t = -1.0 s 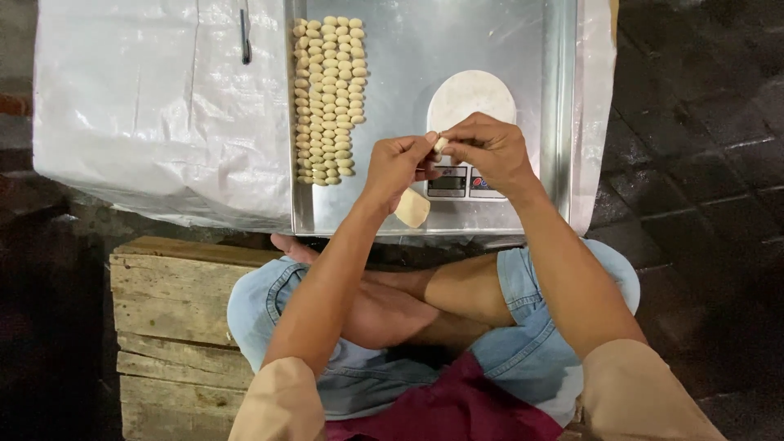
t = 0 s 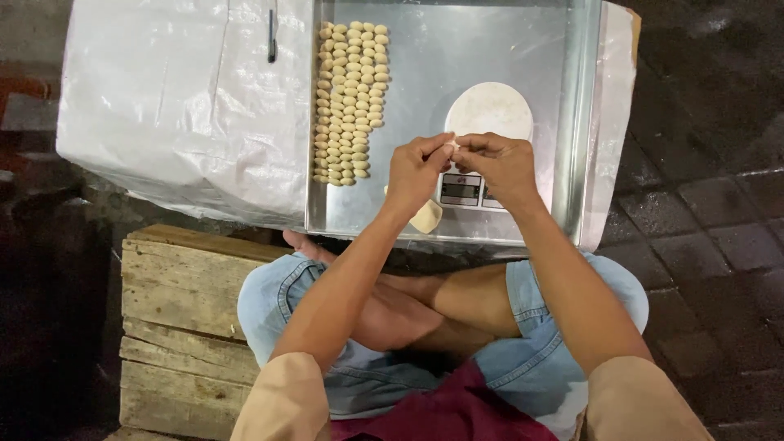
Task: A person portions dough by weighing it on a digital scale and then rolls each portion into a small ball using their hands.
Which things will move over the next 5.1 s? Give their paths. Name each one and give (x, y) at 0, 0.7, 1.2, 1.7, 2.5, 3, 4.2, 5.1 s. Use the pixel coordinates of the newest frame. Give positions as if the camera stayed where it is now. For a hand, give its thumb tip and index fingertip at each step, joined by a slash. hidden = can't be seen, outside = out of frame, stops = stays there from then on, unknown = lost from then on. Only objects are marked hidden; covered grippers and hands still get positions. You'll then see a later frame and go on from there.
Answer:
left hand: (449, 147)/(449, 134) (442, 144)/(456, 134) (470, 158)/(487, 168) (455, 167)/(471, 167) (425, 167)/(456, 137) (442, 179)/(490, 173) (405, 187)/(452, 165) (416, 297)/(432, 190)
right hand: (453, 156)/(458, 141) (443, 160)/(449, 151) (483, 186)/(469, 112) (471, 198)/(480, 112) (486, 195)/(526, 110) (469, 211)/(514, 125) (415, 214)/(448, 150) (419, 259)/(443, 176)

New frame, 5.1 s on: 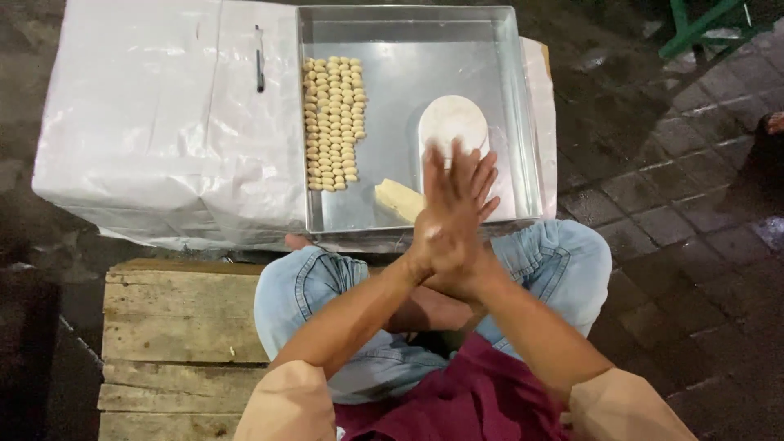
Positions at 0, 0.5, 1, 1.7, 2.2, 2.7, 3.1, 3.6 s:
small dough ball: hidden hidden hidden (440, 187) (445, 164) (394, 124) (363, 136) (362, 135)
left hand: (441, 224)/(434, 150) (435, 174)/(458, 171) (415, 149)/(439, 122) (410, 141)/(463, 144) (428, 152)/(439, 144) (400, 128)/(390, 114) (357, 140)/(360, 135) (358, 141)/(359, 126)
right hand: (434, 201)/(443, 134) (448, 183)/(460, 115) (441, 177)/(445, 124) (487, 136)/(484, 109) (442, 169)/(445, 162) (482, 153)/(482, 145) (478, 147)/(475, 143) (475, 151)/(472, 145)

